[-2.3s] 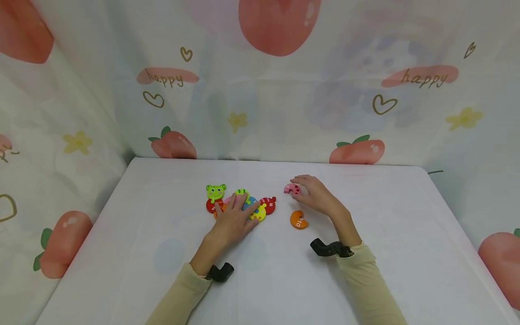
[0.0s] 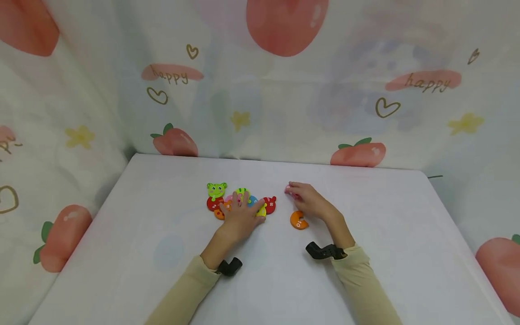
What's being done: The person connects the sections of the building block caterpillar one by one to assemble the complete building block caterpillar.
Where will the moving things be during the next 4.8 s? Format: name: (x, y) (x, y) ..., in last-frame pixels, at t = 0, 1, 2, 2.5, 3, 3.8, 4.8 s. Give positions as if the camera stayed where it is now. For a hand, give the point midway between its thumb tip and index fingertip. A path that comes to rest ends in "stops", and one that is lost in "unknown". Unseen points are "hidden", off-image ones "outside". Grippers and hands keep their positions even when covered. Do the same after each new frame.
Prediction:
pink dotted caterpillar section: (294, 193) (292, 194) (277, 197) stops
right hand: (298, 196) (297, 195) (282, 199) (283, 200) (282, 199) (284, 196) (305, 221)

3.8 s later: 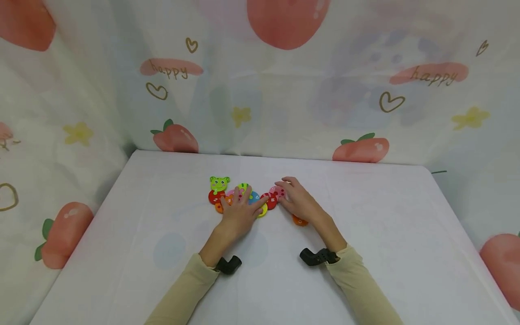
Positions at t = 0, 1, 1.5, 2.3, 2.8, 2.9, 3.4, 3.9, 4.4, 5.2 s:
colorful block caterpillar with green head: (242, 195) (242, 195) (242, 195) (242, 195) (242, 195) (242, 195) (243, 195) (263, 198) stops
pink dotted caterpillar section: (278, 192) (278, 194) (278, 194) (278, 194) (278, 194) (278, 194) (278, 194) (299, 191) stops
orange caterpillar tail section: (300, 218) (301, 217) (302, 215) (287, 209) (285, 204) (285, 204) (285, 205) (307, 201) stops
right hand: (286, 193) (307, 218) (308, 215) (295, 209) (293, 208) (293, 208) (294, 210) (315, 207) stops

